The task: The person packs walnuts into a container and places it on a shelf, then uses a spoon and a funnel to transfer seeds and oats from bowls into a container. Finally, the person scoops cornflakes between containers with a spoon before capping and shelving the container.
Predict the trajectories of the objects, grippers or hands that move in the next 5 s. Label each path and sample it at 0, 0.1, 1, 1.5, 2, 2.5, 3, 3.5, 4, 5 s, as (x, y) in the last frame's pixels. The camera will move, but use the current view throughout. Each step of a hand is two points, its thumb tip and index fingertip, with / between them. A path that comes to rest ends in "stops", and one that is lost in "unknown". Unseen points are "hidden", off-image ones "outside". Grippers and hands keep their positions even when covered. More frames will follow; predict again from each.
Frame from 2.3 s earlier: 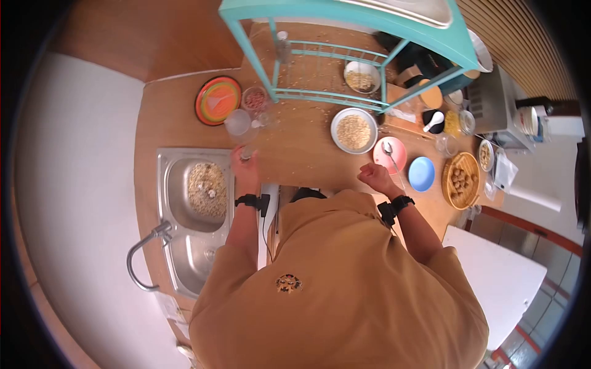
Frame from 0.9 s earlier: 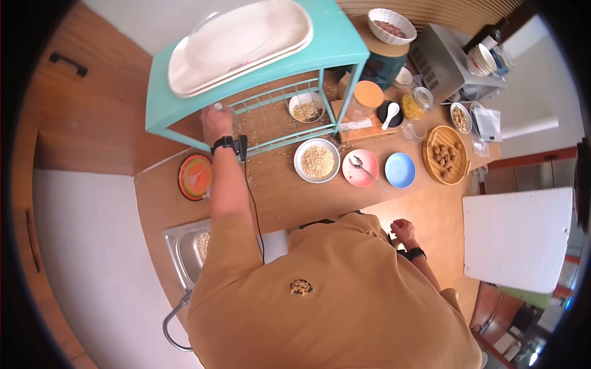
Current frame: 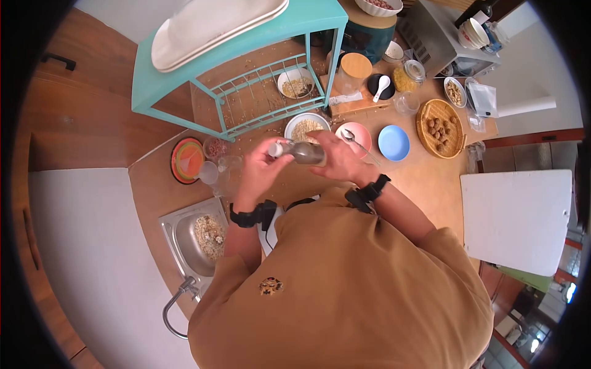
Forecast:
small clear seed bottle: (303, 152) (301, 166) (315, 177) (331, 178) (391, 175) (402, 166) (402, 163) (406, 164) (412, 165) (418, 155)
white bottle cap: (275, 149) (282, 165) (301, 177) hidden hidden hidden hidden hidden hidden hidden
left hand: (287, 156)/(283, 142) (295, 172)/(292, 157) (308, 180)/(303, 171) (320, 169)/(326, 162) (393, 181)/(392, 170) (408, 165)/(404, 166) (404, 158)/(404, 165) (406, 155)/(405, 164) (406, 152)/(408, 161) (411, 146)/(422, 149)
right hand: (313, 165)/(311, 135) (306, 179)/(301, 156) (316, 187)/(316, 171) (331, 191)/(331, 172) (382, 185)/(389, 178) (398, 177)/(400, 173) (402, 172)/(402, 172) (405, 168)/(404, 172) (412, 162)/(412, 167) (422, 148)/(422, 157)

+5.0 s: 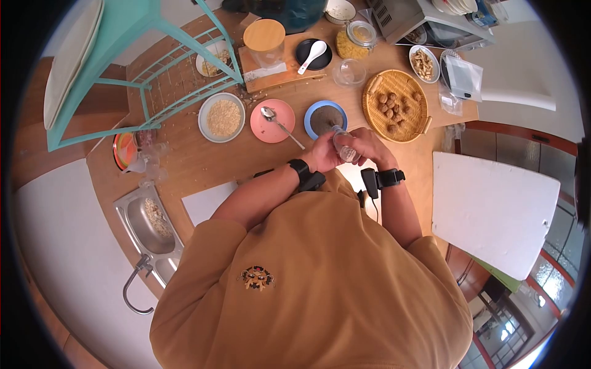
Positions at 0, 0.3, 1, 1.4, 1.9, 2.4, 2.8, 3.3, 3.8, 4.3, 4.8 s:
small clear seed bottle: (344, 145) (344, 144) (348, 146) (344, 145) (293, 139) (173, 195) (156, 198) (154, 192) (154, 186) stops
left hand: (337, 132)/(353, 136) (336, 131)/(353, 137) (335, 133)/(351, 137) (334, 128)/(340, 138) (284, 143)/(279, 133) (172, 196)/(163, 193) (152, 195)/(145, 198) (152, 195)/(143, 194) (155, 200)/(138, 199) (108, 181)/(110, 180) (130, 142)/(128, 142)
right hand: (341, 139)/(347, 148) (340, 139)/(348, 148) (344, 140)/(348, 150) (345, 142)/(340, 149) (296, 165)/(293, 134) (273, 167)/(272, 154) (293, 176)/(296, 170) (285, 188)/(290, 182) (279, 185)/(284, 180) (291, 189)/(294, 187) (298, 217)/(301, 215)

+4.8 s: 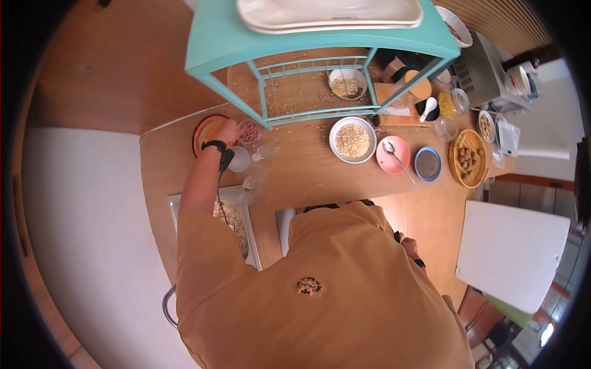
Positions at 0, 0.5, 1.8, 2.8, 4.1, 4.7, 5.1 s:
left hand: (243, 132)/(235, 131) (238, 127)/(236, 131) (339, 227)/(333, 221) (341, 225)/(336, 216) (334, 212)/(330, 209) (348, 213)/(344, 211) (340, 187)/(335, 193)
right hand: (400, 241)/(399, 240) (399, 236)/(399, 236) (424, 212)/(421, 214) (377, 216)/(387, 211) (374, 214)/(379, 207) (415, 197)/(417, 202) (417, 198)/(422, 198)

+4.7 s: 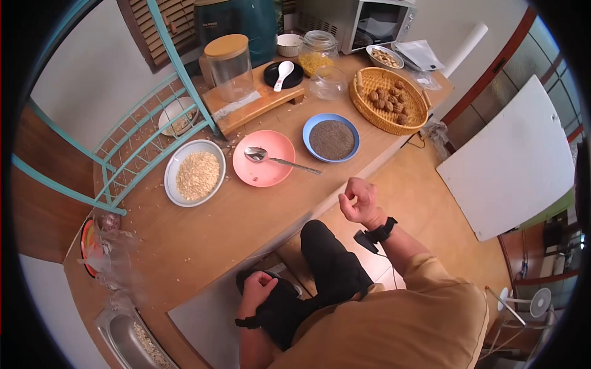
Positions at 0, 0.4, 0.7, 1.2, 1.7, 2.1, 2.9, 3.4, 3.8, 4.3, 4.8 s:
round wicker basket: (389, 101) (389, 101) (389, 101) (389, 101) (391, 100) (391, 100) (395, 102) (395, 102) (392, 96) stops
left hand: (276, 282)/(269, 282) (199, 251)/(196, 264) (188, 236)/(189, 253) (190, 235)/(190, 252) (185, 234)/(187, 252) (177, 233)/(179, 249) (158, 231)/(164, 243) (159, 231)/(165, 241) (158, 235)/(164, 246) (182, 286)/(183, 288) (184, 286)/(180, 289)
right hand: (341, 194)/(351, 200) (337, 190)/(347, 183) (356, 145)/(360, 140) (380, 118)/(383, 115) (379, 119)/(381, 120) (382, 122)/(383, 123) (383, 123)/(386, 121) (385, 126)/(389, 125) (381, 126)/(388, 124) (386, 119)/(389, 121) (397, 96)/(401, 89)

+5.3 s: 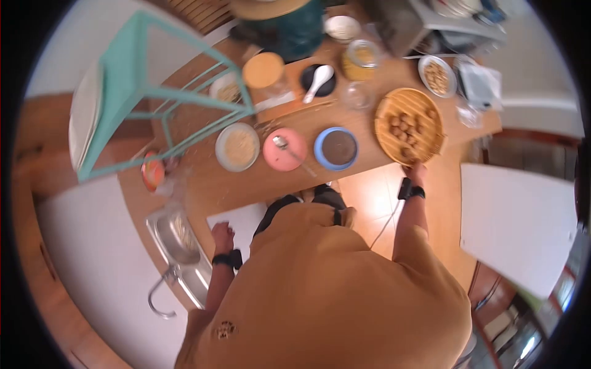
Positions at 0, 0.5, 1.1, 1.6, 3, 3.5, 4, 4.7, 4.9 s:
round wicker basket: (408, 126) (410, 145) (402, 187) (403, 189) (379, 175) (268, 178) (246, 185) (237, 186) (240, 186)
small clear glass jar: (356, 96) (356, 96) (356, 96) (356, 96) (234, 186) (204, 197) (192, 194) (186, 197) (186, 197)
walnut: (431, 113) (432, 122) (429, 164) (430, 170) (393, 142) (250, 139) (224, 150) hidden hidden
walnut: hidden hidden (412, 176) (415, 179) (375, 171) (252, 165) (228, 173) (222, 174) (217, 177)
left hand: (230, 226)/(228, 227) (231, 193)/(228, 192) (294, 115)/(286, 105) (285, 73)/(266, 51) (248, 202)/(245, 199) (213, 207)/(213, 204) (197, 207)/(194, 200) (200, 178)/(198, 166) (208, 171)/(207, 159)
right hand: (409, 158)/(413, 159) (424, 176)/(420, 172) (411, 223)/(408, 219) (409, 223)/(407, 219) (405, 208)/(399, 200) (309, 192)/(306, 180) (283, 199)/(280, 194) (275, 196)/(271, 186) (276, 192)/(277, 186)

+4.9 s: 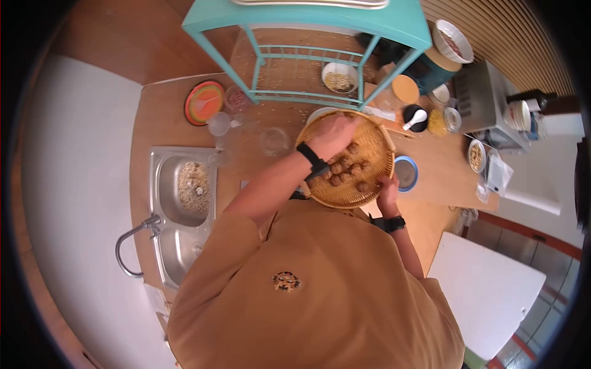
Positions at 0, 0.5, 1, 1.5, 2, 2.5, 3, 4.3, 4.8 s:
walnut: (346, 140) (330, 139) (308, 152) hidden hidden hidden (266, 142) hidden hidden
left hand: (348, 131)/(352, 122) (329, 125)/(325, 114) (272, 142)/(270, 142) (310, 145)/(308, 142) (273, 138)/(272, 134) (276, 145)/(279, 143) (305, 156)/(307, 149) (281, 155)/(282, 151) (309, 140)/(309, 136)

